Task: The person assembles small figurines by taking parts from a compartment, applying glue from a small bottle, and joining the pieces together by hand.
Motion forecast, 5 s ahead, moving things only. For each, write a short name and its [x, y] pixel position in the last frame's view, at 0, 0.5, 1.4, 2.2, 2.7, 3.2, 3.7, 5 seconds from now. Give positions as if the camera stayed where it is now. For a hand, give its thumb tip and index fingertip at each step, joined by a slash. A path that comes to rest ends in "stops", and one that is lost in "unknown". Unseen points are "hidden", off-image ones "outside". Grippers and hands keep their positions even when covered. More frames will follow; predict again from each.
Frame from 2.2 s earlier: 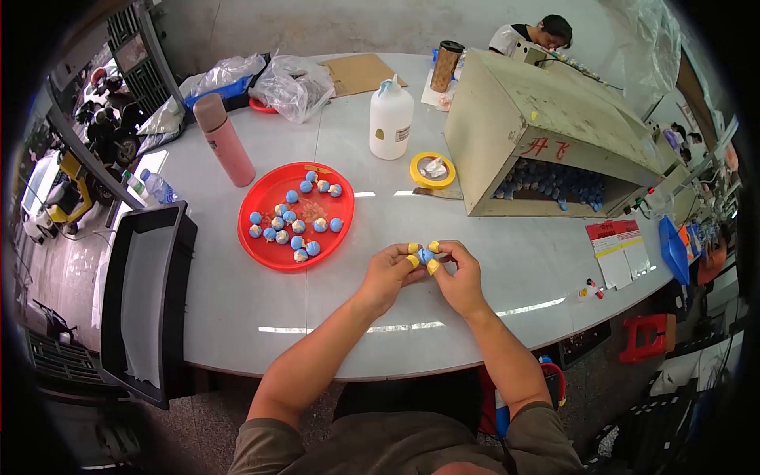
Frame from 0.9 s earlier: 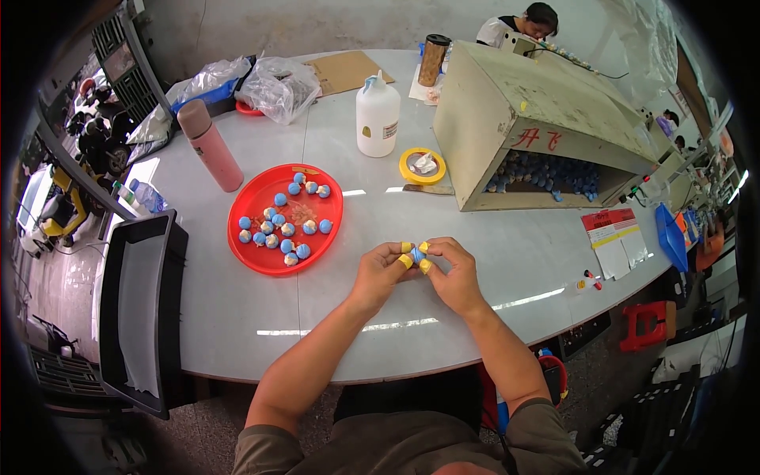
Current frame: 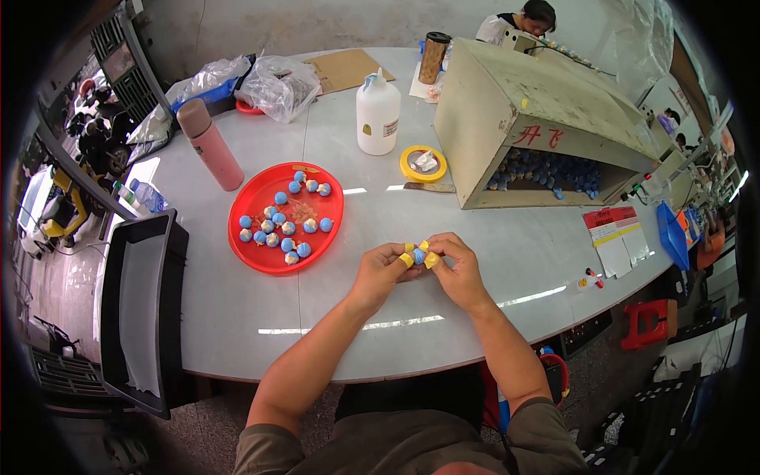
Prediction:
right hand: [427, 258]/[427, 249] [425, 254]/[424, 250] [421, 247]/[427, 263] [428, 255]/[434, 266] [429, 255]/[434, 266] [429, 254]/[435, 265] [428, 253]/[434, 265] [422, 255]/[418, 252]

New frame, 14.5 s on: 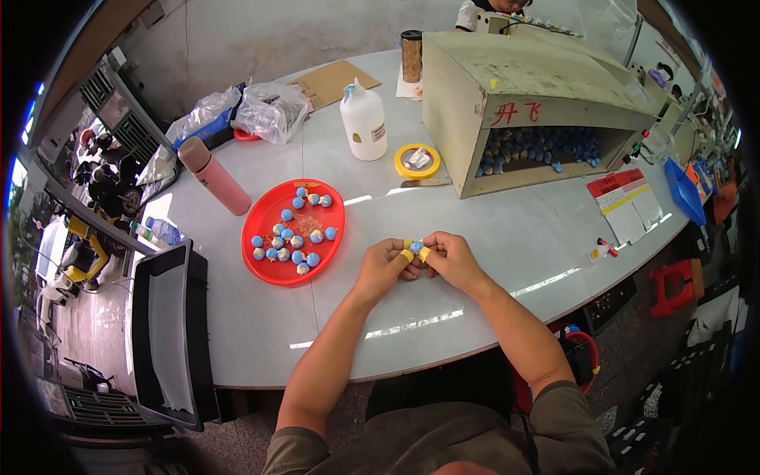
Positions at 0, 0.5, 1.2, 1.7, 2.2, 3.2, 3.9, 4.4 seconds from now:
blue and cream figurine head: [416, 247] [422, 243] [368, 225] [331, 212] stops
blue and cream figurine head: hidden hidden hidden hidden [540, 169] [463, 229] [411, 254] [412, 254]
small glue bottle: [597, 252] [597, 252] [597, 252] [597, 252] [597, 252] [597, 252] [597, 252] [511, 237]
left hand: [409, 250]/[413, 248] [411, 247]/[417, 243] [294, 226]/[311, 207] [315, 229]/[333, 214] [340, 230]/[356, 219] [424, 249]/[426, 247] [417, 253]/[416, 246] [409, 251]/[415, 249]
right hand: [424, 250]/[420, 247] [429, 247]/[426, 242] [459, 220]/[459, 208] [546, 167]/[550, 160] [544, 176]/[549, 164] [473, 238]/[476, 215] [594, 255]/[616, 252] [498, 241]/[507, 234]

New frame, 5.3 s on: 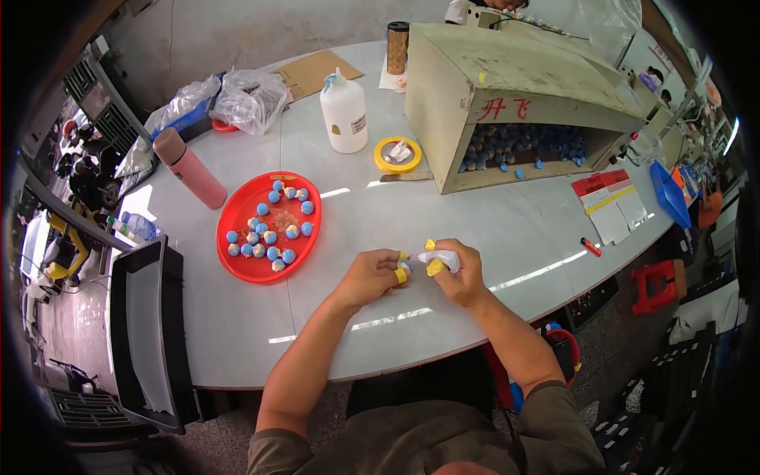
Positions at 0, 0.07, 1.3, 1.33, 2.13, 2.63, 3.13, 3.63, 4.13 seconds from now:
small glue bottle: [442, 260] [443, 264] [433, 274] stops
right hand: [433, 263]/[432, 249] [434, 267]/[434, 252] [426, 276]/[430, 264] stops

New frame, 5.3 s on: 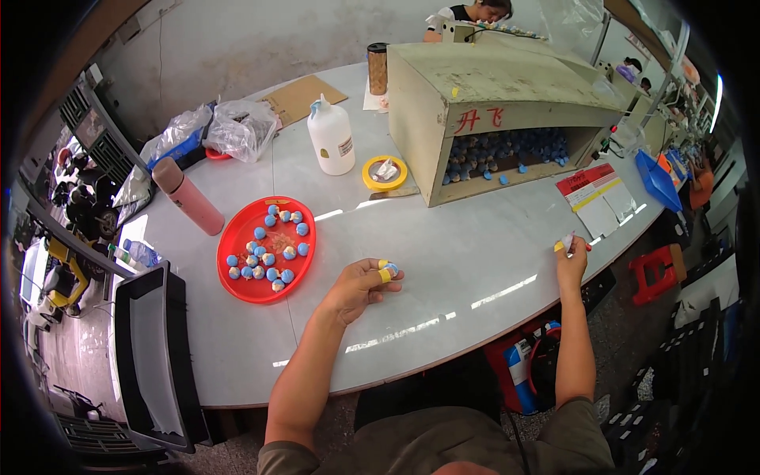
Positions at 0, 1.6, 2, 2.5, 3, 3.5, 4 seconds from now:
blue and cream figurine head: [391, 270] [372, 259] [381, 258] [386, 258] [389, 260] [390, 263] hidden
small blue figurine cap piece: [503, 180] [379, 258] [388, 254] [387, 255] [386, 259] [387, 260] hidden
left hand: [391, 269]/[391, 267] [373, 255]/[371, 254] [371, 257]/[377, 254] [377, 259]/[384, 253] [384, 259]/[388, 256] [385, 263]/[388, 258] [380, 255]/[388, 257]
right hand: [557, 243]/[566, 238] [390, 260]/[384, 249] [395, 255]/[390, 244] [399, 256]/[392, 242] [402, 259]/[394, 242] [401, 260]/[393, 245] [394, 261]/[396, 259]

